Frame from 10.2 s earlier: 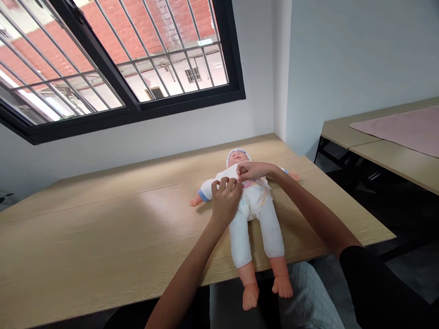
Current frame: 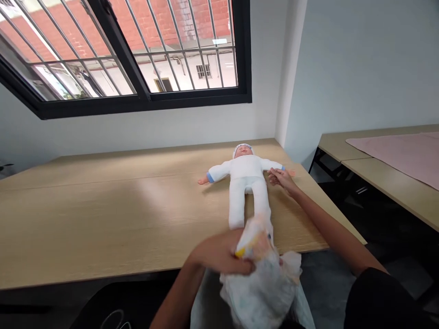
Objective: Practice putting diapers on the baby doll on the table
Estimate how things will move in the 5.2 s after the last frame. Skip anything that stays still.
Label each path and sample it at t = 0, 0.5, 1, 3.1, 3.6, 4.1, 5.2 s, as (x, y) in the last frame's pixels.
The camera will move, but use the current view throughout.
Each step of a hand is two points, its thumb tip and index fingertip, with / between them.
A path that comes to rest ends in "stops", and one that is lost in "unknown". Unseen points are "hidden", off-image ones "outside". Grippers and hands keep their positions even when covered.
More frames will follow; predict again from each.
white patterned diaper: hidden (254, 217) (242, 213) (240, 207) (238, 207) (241, 205) (227, 194)

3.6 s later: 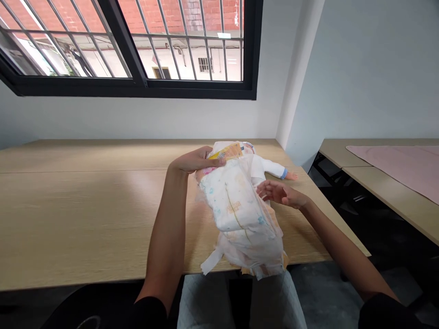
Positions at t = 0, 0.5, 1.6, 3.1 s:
white patterned diaper: (240, 210) (243, 208) (229, 195) (226, 216)
left hand: (228, 164)/(225, 167) (232, 163)/(231, 165) (210, 139)/(208, 140) (223, 149)/(216, 156)

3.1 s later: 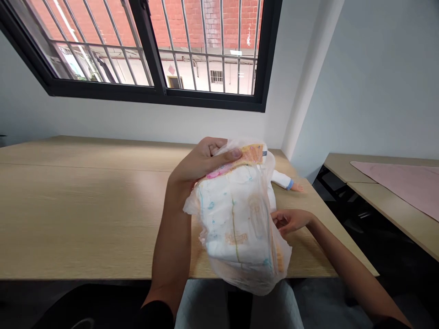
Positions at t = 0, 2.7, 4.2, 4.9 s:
baby doll in white outfit: (274, 183) (252, 183) (260, 170) (260, 186)
white patterned diaper: (239, 219) (332, 234) (262, 214) (258, 210)
left hand: (244, 156)/(236, 162) (238, 213)/(261, 214) (256, 141)/(282, 149) (254, 226)/(270, 239)
right hand: (279, 234)/(266, 230) (323, 241)/(315, 239) (264, 221)/(253, 208) unknown

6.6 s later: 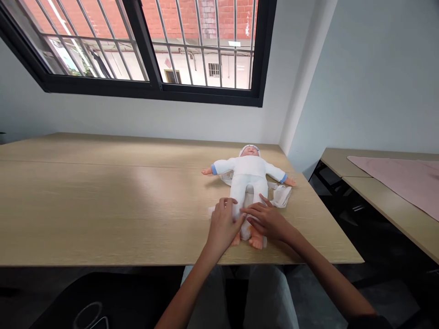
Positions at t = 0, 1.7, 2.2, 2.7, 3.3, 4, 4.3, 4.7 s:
white patterned diaper: (248, 205) (252, 179) (251, 177) stops
left hand: (241, 214)/(237, 207) (240, 184)/(242, 178) (236, 172)/(233, 176) (229, 170)/(235, 173) (219, 155)/(215, 164) (267, 152)/(251, 172) (272, 157)/(255, 174) (277, 163)/(252, 178)
right hand: (251, 219)/(239, 213) (268, 170)/(265, 173) (265, 175)/(268, 179) (279, 167)/(269, 176) (283, 165)/(283, 168) (272, 169)/(302, 166) (272, 170)/(306, 165) (271, 174)/(302, 163)

